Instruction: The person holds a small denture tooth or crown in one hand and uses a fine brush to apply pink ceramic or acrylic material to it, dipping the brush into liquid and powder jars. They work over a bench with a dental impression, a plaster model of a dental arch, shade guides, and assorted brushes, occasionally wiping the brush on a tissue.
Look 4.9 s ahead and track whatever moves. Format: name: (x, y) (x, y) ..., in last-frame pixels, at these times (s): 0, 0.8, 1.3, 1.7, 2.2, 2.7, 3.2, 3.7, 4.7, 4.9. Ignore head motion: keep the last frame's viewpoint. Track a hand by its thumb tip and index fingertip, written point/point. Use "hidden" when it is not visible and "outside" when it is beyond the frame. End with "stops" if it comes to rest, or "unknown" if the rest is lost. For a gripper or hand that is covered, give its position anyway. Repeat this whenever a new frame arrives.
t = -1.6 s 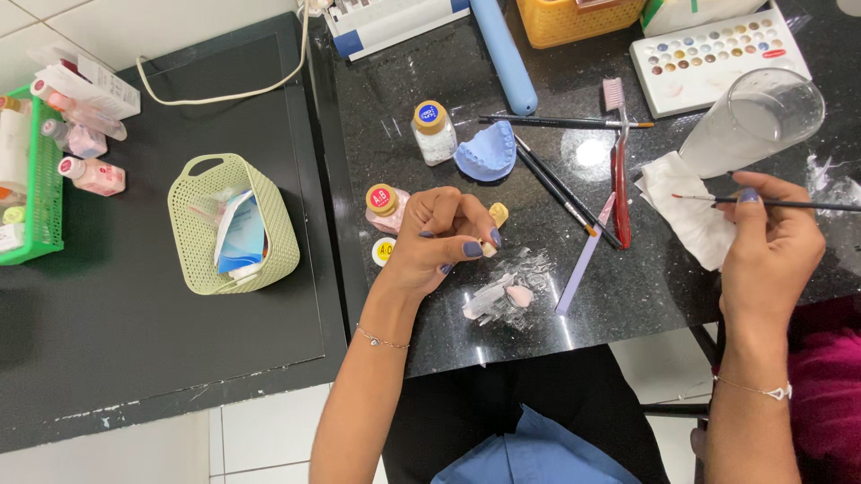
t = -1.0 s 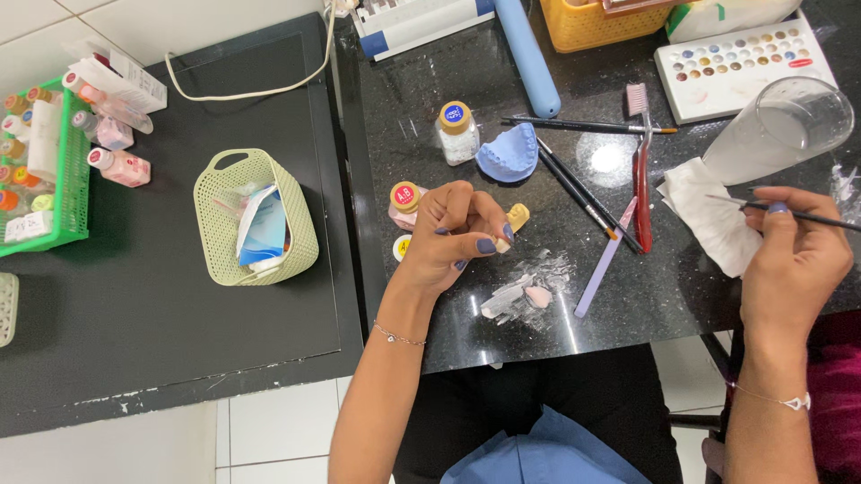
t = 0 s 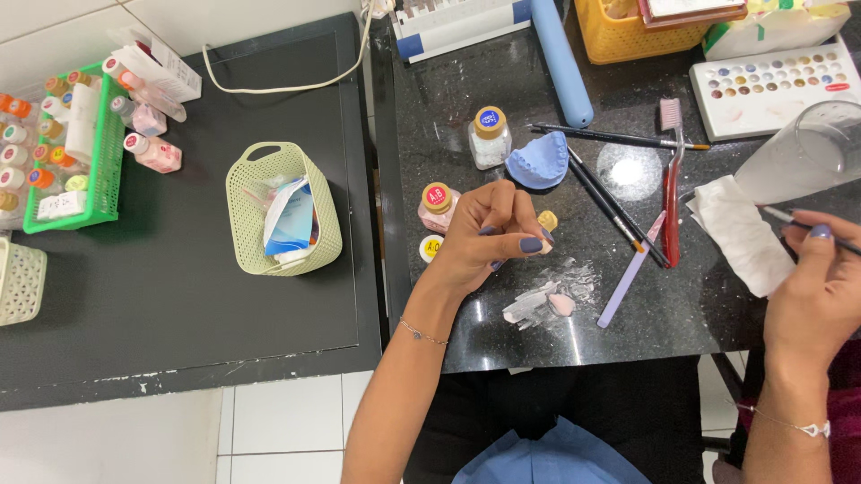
small ivory dental crown: (545, 246) (539, 262) (541, 262) (542, 261) (517, 282) (494, 365) (490, 369) (498, 380) (481, 348) (486, 346)
long fine black-handled brush: (823, 234) (710, 262) (706, 263) (703, 261) (706, 274) (713, 281) (716, 276) (717, 289) (714, 266) (711, 251)
left hand: (536, 246)/(487, 229) (529, 261)/(481, 237) (530, 258)/(483, 236) (531, 257)/(484, 235) (507, 278)/(468, 250) (488, 364)/(446, 349) (480, 369)/(443, 356) (488, 376)/(446, 362) (472, 347)/(438, 347) (475, 346)/(441, 346)
right hand: (821, 233)/(796, 223) (620, 280)/(608, 291) (615, 280)/(607, 289) (614, 279)/(607, 288) (662, 293)/(638, 302) (624, 289)/(611, 297) (617, 287)/(609, 294) (658, 303)/(637, 309) (621, 284)/(613, 291) (637, 275)/(621, 283)

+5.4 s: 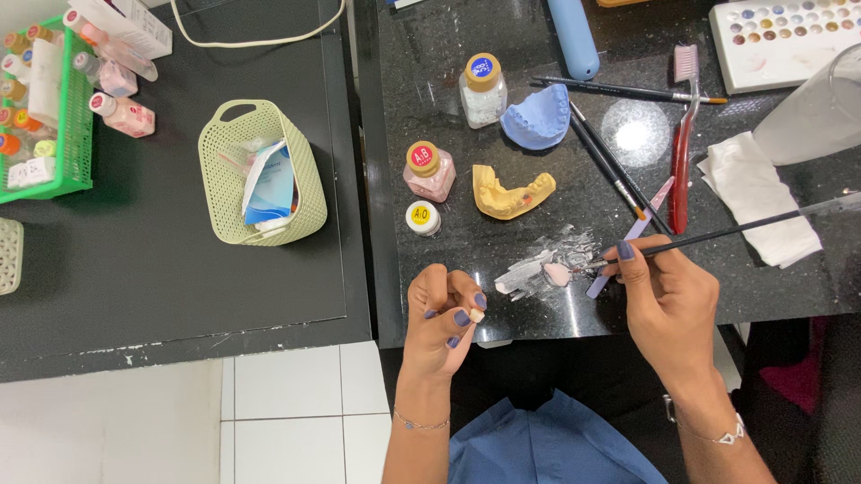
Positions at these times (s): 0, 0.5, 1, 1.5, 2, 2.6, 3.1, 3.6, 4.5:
long fine black-handled brush: (720, 233) (714, 219) (718, 229) (719, 223) (720, 233) outside (857, 203) (780, 265) (721, 224)
right hand: (622, 247)/(613, 255) (633, 243)/(616, 251) (622, 246)/(615, 254) (623, 248)/(611, 255) (640, 248)/(623, 252) (860, 93)/outside (813, 217)/(808, 213) (721, 243)/(712, 226) (633, 243)/(627, 257)

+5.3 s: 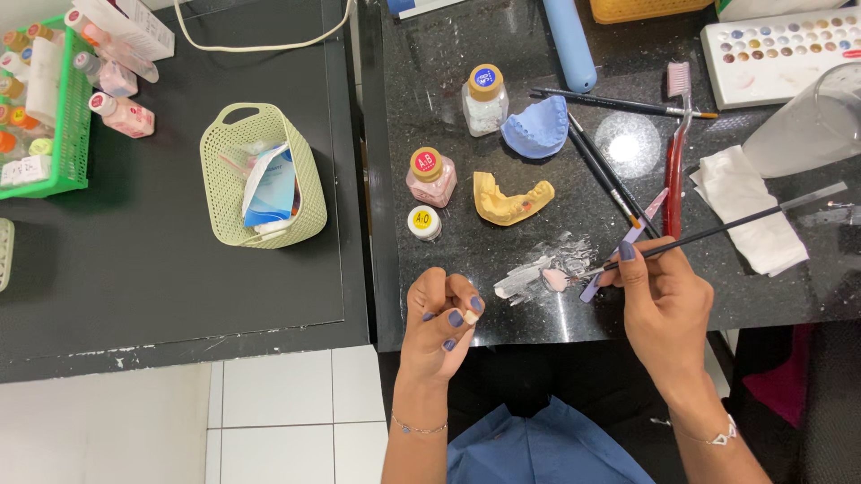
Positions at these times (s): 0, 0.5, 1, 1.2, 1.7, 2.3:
long fine black-handled brush: (709, 233) (707, 231) (715, 232) (815, 223) (781, 244) (749, 264)
right hand: (626, 252)/(620, 261) (621, 249)/(616, 262) (638, 249)/(627, 253) (780, 215)/(782, 206) (839, 153)/(835, 145) (737, 236)/(744, 220)

